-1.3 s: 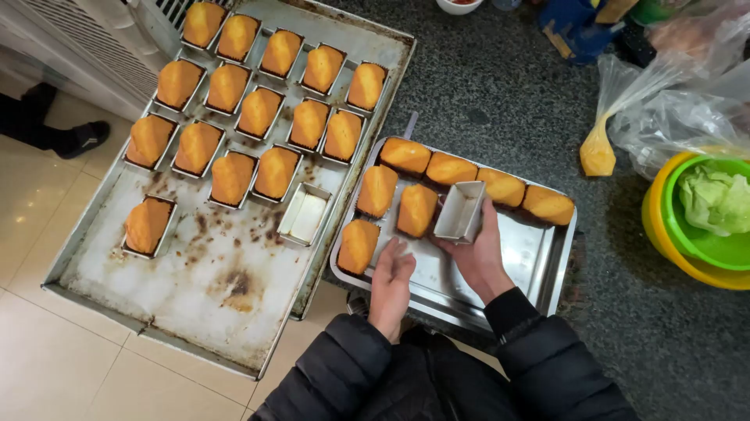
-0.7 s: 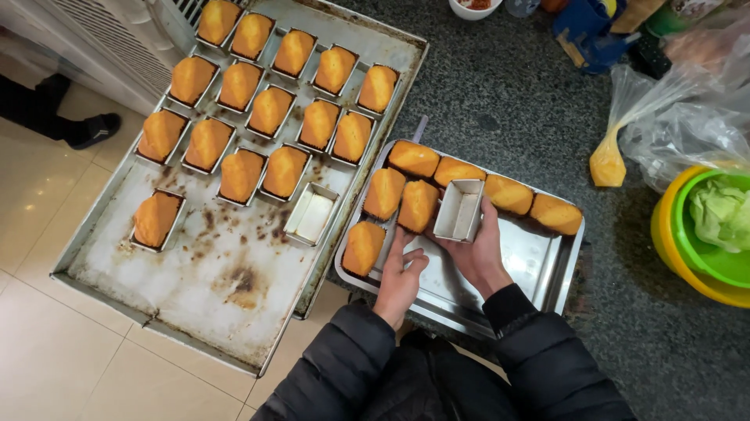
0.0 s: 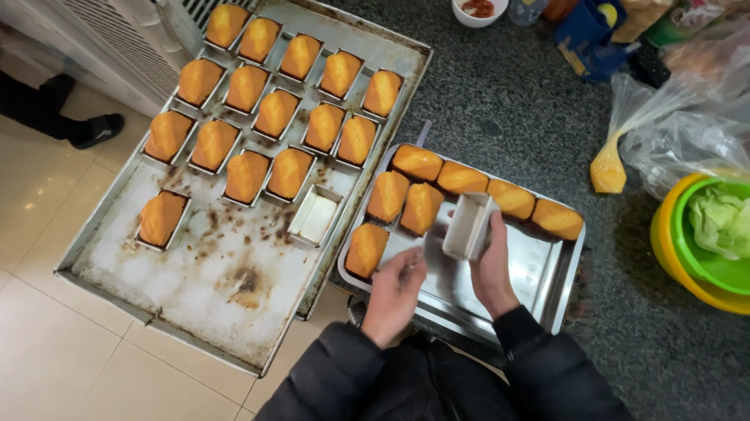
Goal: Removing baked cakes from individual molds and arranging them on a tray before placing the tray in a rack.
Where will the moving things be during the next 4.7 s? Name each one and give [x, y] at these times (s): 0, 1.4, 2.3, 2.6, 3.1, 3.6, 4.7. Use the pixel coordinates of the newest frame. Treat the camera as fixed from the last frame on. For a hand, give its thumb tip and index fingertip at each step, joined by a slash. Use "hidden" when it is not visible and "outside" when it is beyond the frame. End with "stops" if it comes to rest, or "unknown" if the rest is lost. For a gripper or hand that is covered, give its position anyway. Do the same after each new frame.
metal loaf mold: [469, 227] [312, 216] stops
golden loaf cake: [162, 218] [169, 210] [421, 267] [466, 275] [466, 274] [460, 248] [450, 223]
metal loaf mold: [164, 221] [175, 211] [444, 270] [482, 275] [485, 271] [513, 254] [486, 222]
left hand: [426, 265]/[422, 248] [196, 232]/[138, 181] [422, 262]/[415, 223] [466, 271]/[462, 237] [481, 270]/[456, 244] [467, 270]/[457, 221] [443, 266]/[426, 243]
right hand: [496, 211]/[471, 203] [362, 223]/[356, 217] [450, 251]/[432, 239] [488, 255]/[475, 266] [492, 252]/[480, 263] [539, 242]/[502, 238] [511, 210]/[487, 205]

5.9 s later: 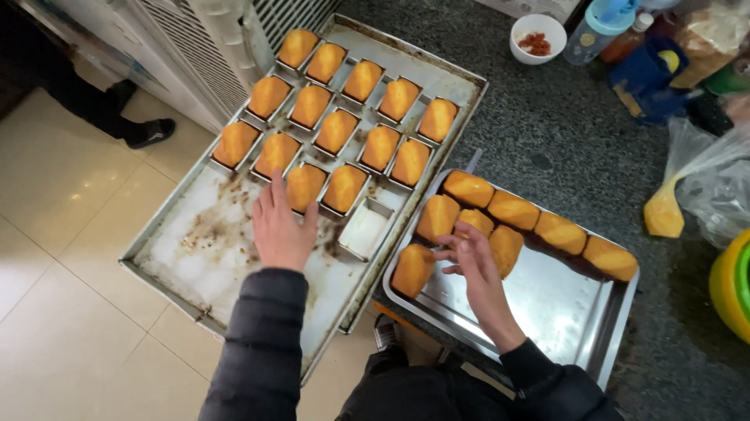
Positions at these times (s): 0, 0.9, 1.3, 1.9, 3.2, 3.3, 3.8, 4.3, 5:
golden cake in metal mold: [304, 188] [287, 208] [279, 215] stops
golden loaf cake: [345, 188] [345, 188] [351, 182] [337, 174] [539, 305] [540, 307] [541, 303] [532, 276] [532, 270]
metal loaf mold: [346, 191] [346, 191] [352, 185] [340, 176] [573, 310] [588, 311] [601, 314] [584, 287] [584, 286]
left hand: [315, 209]/[276, 172] [314, 213]/[274, 172] [362, 195]/[342, 145] [349, 193]/[324, 138] [568, 320]/[534, 267] [558, 320]/[532, 262] [522, 330]/[500, 293] [529, 328]/[505, 296] [528, 321]/[506, 292]
right hand: [464, 243]/[457, 223] [461, 256]/[461, 237] [490, 266]/[488, 247] [489, 266]/[485, 246] [573, 286]/[572, 281] [601, 295]/[592, 297] [638, 306]/[591, 285] [622, 277]/[590, 261] [617, 275]/[586, 261]

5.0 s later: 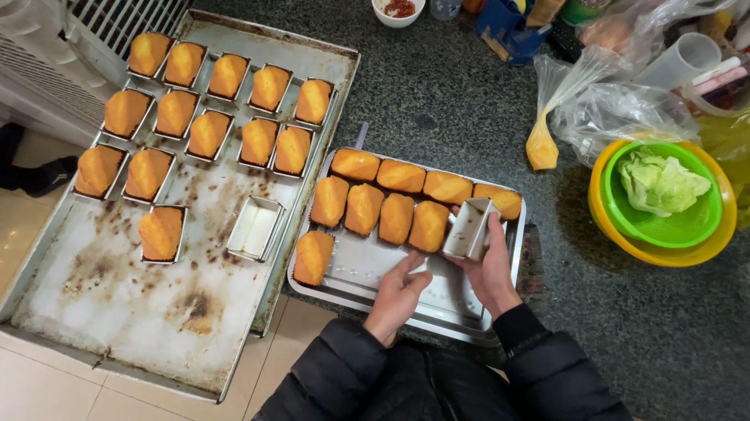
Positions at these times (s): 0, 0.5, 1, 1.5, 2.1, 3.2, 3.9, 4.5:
metal loaf mold: [470, 229] [334, 228] [260, 226] stops
golden loaf cake: [292, 150] [292, 150] [292, 150] [292, 154] [293, 161] [456, 279] [481, 271] [462, 260]
metal loaf mold: [292, 153] [292, 153] [292, 153] [293, 158] [295, 163] [472, 280] [534, 284] [510, 262]
left hand: [428, 275]/[412, 252] [346, 255]/[305, 198] [269, 190]/[226, 158] [310, 152]/[304, 120] [287, 172]/[314, 130] [455, 265]/[454, 250] [484, 290]/[480, 240] [450, 302]/[445, 284]
right hand: [492, 211]/[471, 205] [402, 222]/[374, 206] [384, 216]/[371, 204] [424, 219]/[408, 210] [417, 218]/[407, 210] [477, 253]/[466, 270] [561, 262]/[526, 260] [540, 246]/[507, 233]

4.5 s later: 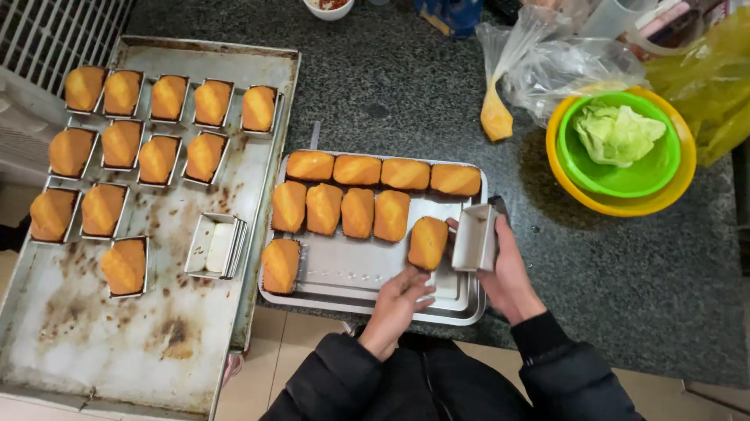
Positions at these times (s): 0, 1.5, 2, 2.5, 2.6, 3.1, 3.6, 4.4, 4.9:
golden loaf cake: [428, 243] [425, 217] stops
metal loaf mold: [475, 237] [221, 234] [214, 241] stops
golden loaf cake: [204, 157] [204, 157] [204, 157] [223, 148] [218, 146] [294, 198] [435, 285] [410, 274] [415, 279]
metal loaf mold: [205, 160] [205, 160] [205, 160] [225, 150] [220, 149] [316, 205] [454, 284] [503, 254] [513, 247]
left hand: [423, 286]/[418, 269] [240, 248]/[173, 197] [203, 200]/[160, 170] [238, 166]/[212, 120] [234, 166]/[207, 119] [313, 219]/[300, 162] [448, 283]/[431, 257] [435, 266]/[394, 258] [416, 304]/[428, 241]
right hand: [499, 217]/[469, 210] [366, 215]/[343, 201] [359, 205]/[339, 205] [385, 215]/[364, 213] [382, 220]/[365, 215] [372, 231]/[364, 212] [450, 265]/[443, 270] [508, 238]/[499, 244] [523, 233]/[510, 239]

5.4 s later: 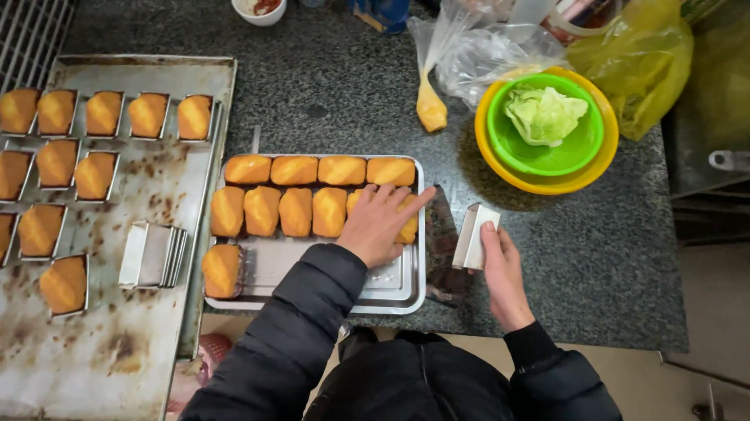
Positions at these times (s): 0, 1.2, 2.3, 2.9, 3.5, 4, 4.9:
golden loaf cake: [357, 205] [370, 214] stops
metal loaf mold: [476, 236] [438, 233] [443, 199] [438, 196] [442, 197] [441, 199] [119, 239]
left hand: [396, 244]/[432, 188] [375, 243]/[383, 178] [405, 264]/[396, 257] [405, 271]/[395, 244] [407, 267]/[395, 238] [406, 268]/[394, 239] [149, 249]/[89, 225]
right hand: [485, 223]/[474, 232] [458, 214]/[431, 216] [460, 181]/[439, 181] [454, 177]/[435, 177] [457, 180]/[438, 182] [456, 182]/[436, 182] [277, 251]/[270, 229]

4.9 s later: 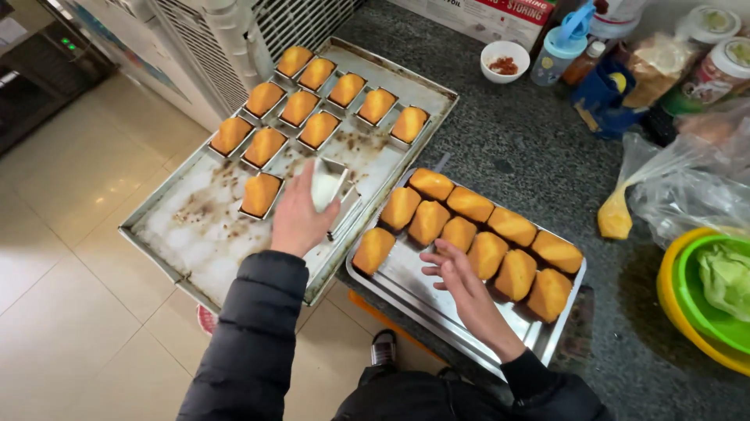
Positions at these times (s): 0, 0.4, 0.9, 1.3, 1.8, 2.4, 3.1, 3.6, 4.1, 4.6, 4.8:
metal loaf mold: [326, 185] [336, 205] stops
golden loaf cake: [264, 146] [264, 146] [264, 146] [275, 143] [266, 110] [421, 283] [447, 299] [435, 279] [422, 280] [411, 277] [411, 277]
metal loaf mold: [265, 150] [265, 150] [265, 150] [278, 145] [270, 112] [438, 295] [473, 307] [488, 300] [460, 295] [443, 285] [441, 285]
left hand: [340, 203]/[312, 163] [344, 211]/[323, 169] [333, 196]/[301, 163] [289, 159]/[269, 120] [282, 127]/[256, 78] [435, 294]/[426, 254] [453, 298]/[440, 274] [450, 297]/[436, 250] [401, 310]/[391, 286] [388, 308]/[385, 289] [389, 309]/[385, 288]
right hand: [447, 263]/[438, 241] [442, 255]/[430, 241] [439, 251]/[423, 243] [438, 250]/[426, 242] [431, 251]/[425, 239] [439, 280]/[431, 267] [479, 276]/[469, 290] [515, 254]/[508, 272] [490, 276]/[454, 266] [471, 267]/[443, 261] [469, 266]/[442, 260]

